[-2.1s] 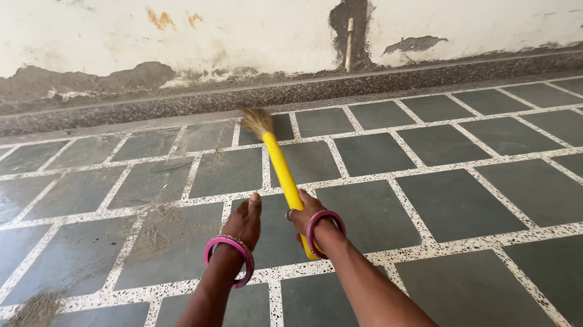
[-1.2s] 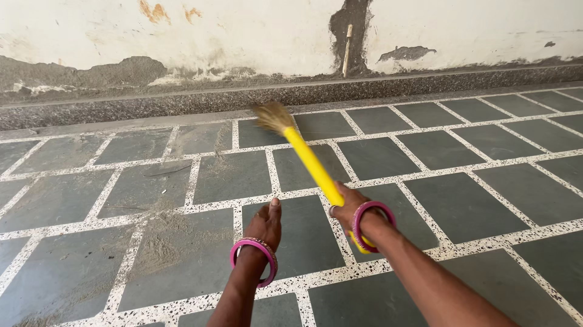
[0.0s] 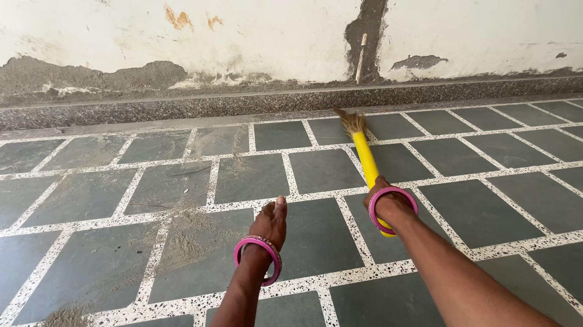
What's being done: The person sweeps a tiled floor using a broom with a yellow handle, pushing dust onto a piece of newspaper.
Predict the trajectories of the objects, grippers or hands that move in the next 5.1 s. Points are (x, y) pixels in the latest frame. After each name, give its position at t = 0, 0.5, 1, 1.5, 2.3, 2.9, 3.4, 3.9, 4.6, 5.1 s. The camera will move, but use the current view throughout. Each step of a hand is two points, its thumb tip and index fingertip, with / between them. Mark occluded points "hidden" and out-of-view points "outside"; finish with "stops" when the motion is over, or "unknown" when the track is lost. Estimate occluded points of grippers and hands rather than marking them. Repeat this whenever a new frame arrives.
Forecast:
grass broom with yellow handle: (367, 163) (327, 163) (341, 171) (328, 169) (308, 171) (292, 158) (320, 171) (256, 178) (262, 195) (296, 202)
left hand: (282, 196)/(272, 207) (285, 195)/(277, 206) (282, 193)/(272, 204) (278, 183)/(270, 193) (275, 186)/(264, 197) (264, 201)/(256, 211) (266, 196)/(258, 208) (248, 200)/(242, 211) (249, 191)/(242, 202) (262, 185)/(251, 195)
right hand: (372, 201)/(381, 187) (351, 210)/(349, 185) (352, 218)/(358, 193) (350, 217)/(349, 190) (333, 220)/(331, 192) (309, 188)/(312, 176) (328, 213)/(337, 188) (288, 228)/(285, 193) (281, 251)/(283, 220) (311, 257)/(316, 224)

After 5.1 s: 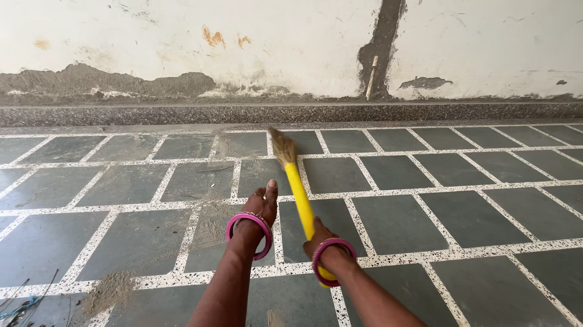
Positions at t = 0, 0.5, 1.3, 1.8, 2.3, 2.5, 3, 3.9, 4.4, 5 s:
grass broom with yellow handle: (301, 198) (289, 196) (291, 204) (282, 206) (314, 218) (296, 227) (339, 226) (297, 242) (305, 233) (280, 258)
left hand: (273, 181)/(262, 191) (264, 180)/(255, 191) (275, 178)/(270, 195) (286, 177)/(275, 186) (288, 190)/(275, 200) (271, 183)/(257, 194) (264, 187)/(251, 199) (246, 206)/(233, 215) (248, 210)/(241, 221) (252, 229)/(251, 240)
right hand: (311, 245)/(317, 219) (306, 245)/(307, 215) (310, 254)/(313, 221) (308, 272)/(310, 234) (332, 285)/(337, 247) (320, 310)/(320, 268) (342, 285)/(354, 252) (308, 311)/(315, 270) (331, 299)/(334, 258) outside/(321, 287)

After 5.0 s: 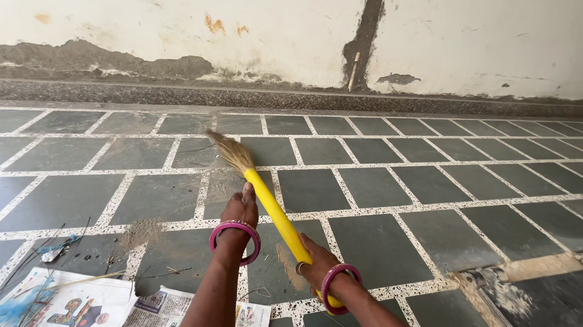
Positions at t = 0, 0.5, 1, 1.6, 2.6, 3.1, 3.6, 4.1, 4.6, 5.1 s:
grass broom with yellow handle: (271, 207) (304, 217) (311, 217) (284, 219) (315, 230) (289, 249) (321, 243) (268, 231) (263, 239) (303, 231)
left hand: (248, 184)/(245, 198) (276, 194)/(271, 208) (256, 186)/(253, 204) (265, 190)/(262, 209) (272, 189)/(265, 211) (272, 190)/(267, 211) (273, 198)/(269, 221) (277, 221)/(264, 232) (276, 251)/(268, 261) (292, 262)/(292, 255)
right hand: (300, 268)/(303, 230) (316, 277)/(329, 244) (327, 278)/(328, 246) (306, 276)/(308, 239) (335, 298)/(340, 258) (306, 320)/(313, 274) (332, 315)/(336, 276) (293, 318)/(291, 272) (268, 301)/(270, 280) (286, 275)/(302, 259)

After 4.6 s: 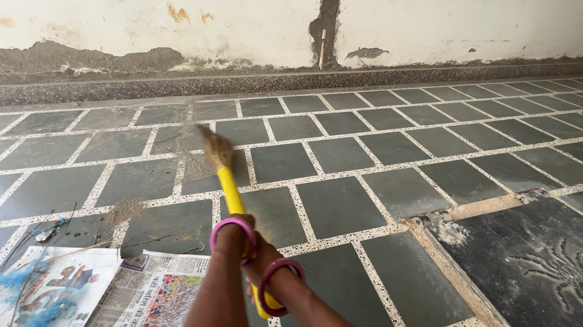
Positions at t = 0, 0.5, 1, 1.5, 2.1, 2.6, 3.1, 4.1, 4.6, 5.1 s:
grass broom with yellow handle: (236, 208) (271, 198) (210, 220) (254, 226) (180, 235) (210, 223) (246, 223) (269, 221) (252, 207) (244, 214)
left hand: (252, 221)/(247, 231) (267, 229)/(267, 223) (229, 238)/(221, 243) (265, 251)/(260, 250) (211, 253)/(207, 255) (237, 243)/(232, 246) (274, 242)/(268, 247) (291, 236)/(285, 246) (277, 218)/(271, 231) (267, 232)/(267, 240)
right hand: (237, 256)/(240, 241) (251, 231)/(267, 219) (199, 291)/(204, 268) (236, 273)/(247, 261) (171, 313)/(170, 295) (211, 287)/(205, 271) (255, 295)/(261, 261) (267, 273)/(267, 272) (268, 258)/(258, 248) (250, 270)/(243, 255)

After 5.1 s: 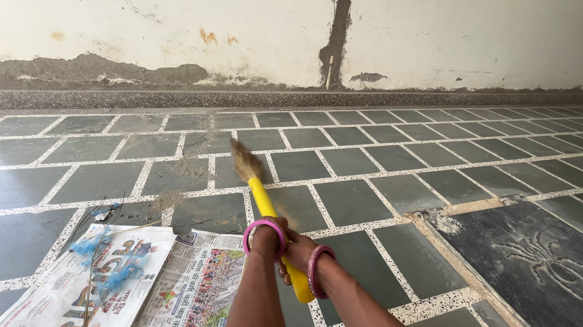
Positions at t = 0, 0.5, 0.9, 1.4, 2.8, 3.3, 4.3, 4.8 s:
grass broom with yellow handle: (266, 207) (296, 204) (257, 199) (277, 193) (256, 174) (233, 173) (282, 172) (251, 171)
left hand: (282, 226)/(281, 234) (267, 211)/(259, 220) (262, 201)/(250, 202) (247, 197)/(236, 197) (223, 176)/(217, 180) (224, 169)/(218, 175) (253, 166)/(246, 175) (247, 161)/(241, 169)
right hand: (278, 249)/(270, 238) (297, 244)/(296, 228) (276, 239)/(270, 220) (280, 231)/(288, 211) (250, 205)/(252, 194) (235, 205)/(233, 195) (279, 203)/(282, 196) (258, 206)/(263, 186)

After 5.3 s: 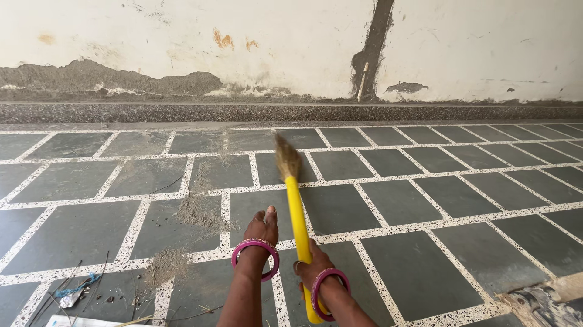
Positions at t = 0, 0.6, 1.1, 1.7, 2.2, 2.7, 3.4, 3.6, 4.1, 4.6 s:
grass broom with yellow handle: (298, 217) (319, 203) (261, 212) (309, 204) (283, 197) (285, 198) (310, 193) (274, 192) (287, 186) (253, 185)
left hand: (271, 208)/(262, 214) (289, 204)/(279, 210) (253, 204)/(243, 206) (252, 203)/(240, 206) (251, 201)/(240, 204) (240, 203)/(228, 207) (230, 206)/(218, 209) (229, 207)/(219, 211) (236, 206)/(227, 210) (234, 211)/(225, 215)
right hand: (297, 268)/(300, 245) (320, 242)/(323, 223) (275, 262)/(272, 233) (310, 248)/(313, 231) (289, 241)/(291, 217) (292, 242)/(300, 216) (304, 230)/(310, 214) (278, 234)/(280, 215) (285, 220)/(286, 209) (262, 222)/(261, 201)

